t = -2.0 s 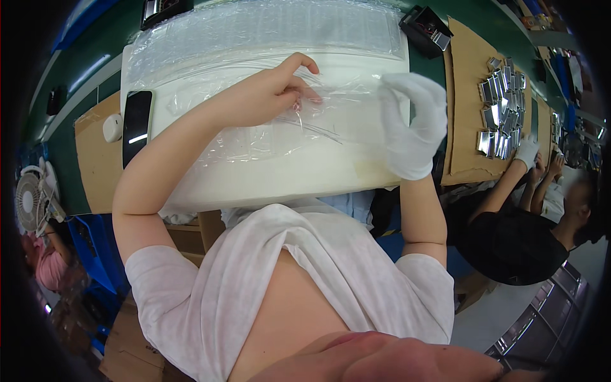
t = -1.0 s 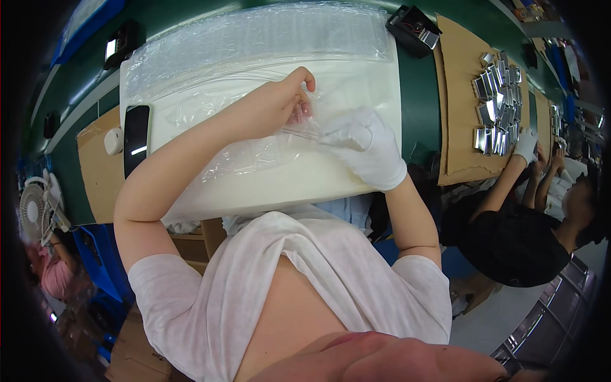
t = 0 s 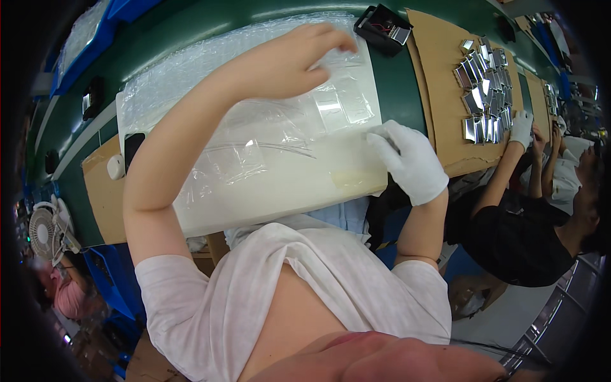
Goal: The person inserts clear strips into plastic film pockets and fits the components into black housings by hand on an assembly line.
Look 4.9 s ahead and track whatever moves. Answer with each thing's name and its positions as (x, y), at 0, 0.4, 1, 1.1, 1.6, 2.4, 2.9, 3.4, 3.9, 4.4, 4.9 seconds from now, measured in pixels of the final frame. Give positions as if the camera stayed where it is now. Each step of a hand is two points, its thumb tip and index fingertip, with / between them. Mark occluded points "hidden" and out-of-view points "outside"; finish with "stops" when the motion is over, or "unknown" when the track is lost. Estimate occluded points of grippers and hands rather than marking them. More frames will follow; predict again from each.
black housing with chrome reflector: (383, 30) (392, 30) (271, 90) (263, 97) (273, 105) (92, 115) (49, 130) stops
clear plastic film sheet: (267, 143) (267, 143) (267, 143) (267, 143) (267, 143) (267, 143) (259, 133) (271, 135) (278, 137) (270, 139) (266, 125)
small clear plastic cover plate: (356, 140) (350, 128) (304, 91) (291, 103) (317, 108) hidden hidden hidden hidden hidden hidden
left hand: (318, 61)/(344, 49) (364, 17)/(375, 13) (288, 11)/(296, 30) (284, 8)/(286, 38) (300, 16)/(302, 50) (233, 6)/(233, 3) (212, 149)/(201, 122) (214, 173)/(199, 134) (196, 159)/(196, 135) (190, 144)/(196, 128) (211, 109)/(222, 114)
right hand: (377, 142)/(375, 139) (381, 118)/(389, 112) (316, 66)/(319, 66) (303, 83)/(306, 83) (320, 77)/(320, 83) (347, 89)/(347, 66) (357, 90)/(349, 70) (391, 91)/(384, 71) (381, 106)/(369, 88) (381, 99)/(366, 86) (344, 81)/(323, 52)

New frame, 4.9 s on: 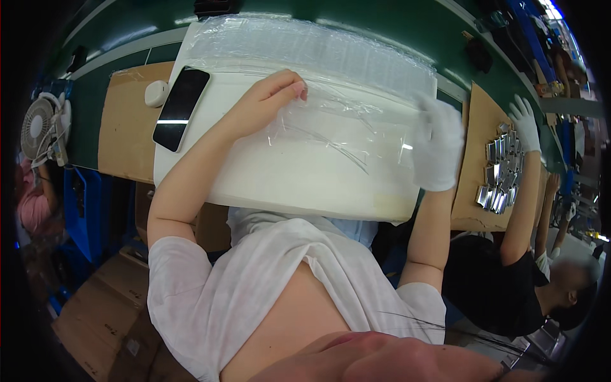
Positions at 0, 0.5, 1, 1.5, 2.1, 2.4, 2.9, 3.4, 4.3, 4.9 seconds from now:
clear plastic film sheet: (339, 129) (328, 125) (337, 120) (335, 128) (312, 127) stops
small clear plastic cover plate: hidden hidden hidden (331, 125) (321, 117) (320, 114) (317, 119) (310, 121) (320, 120) (321, 122)
left hand: (297, 90)/(302, 100) (310, 103)/(315, 116) (309, 102)/(314, 109) (290, 106)/(295, 102) (71, 128)/(263, 98) (477, 288)/(443, 321) (112, 182)/(316, 334) (104, 243)/(415, 265) outside/(353, 364) (76, 57)/(232, 366)
right hand: (416, 123)/(415, 95) (314, 139)/(314, 102) (324, 155)/(326, 143) (351, 108)/(347, 112) (335, 108)/(332, 110) (336, 104)/(333, 108) (330, 111)/(328, 118) (329, 111)/(326, 116) (332, 110)/(329, 116) (329, 115)/(327, 119)

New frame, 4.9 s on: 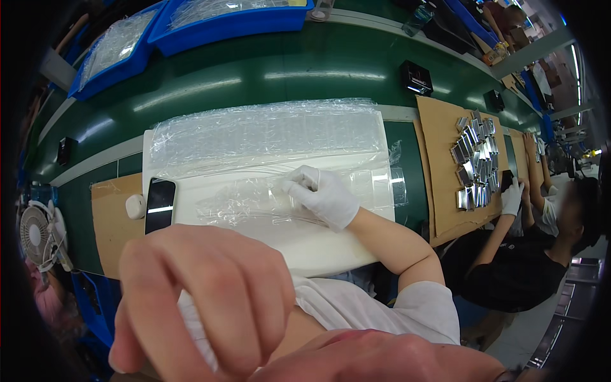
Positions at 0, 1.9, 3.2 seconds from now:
black housing with chrome reflector: (415, 78) (415, 78) (280, 71)
small clear plastic cover plate: (280, 198) (280, 198) (316, 151)
right hand: (284, 190)/(284, 192) (285, 192)/(287, 195) (327, 145)/(328, 142)

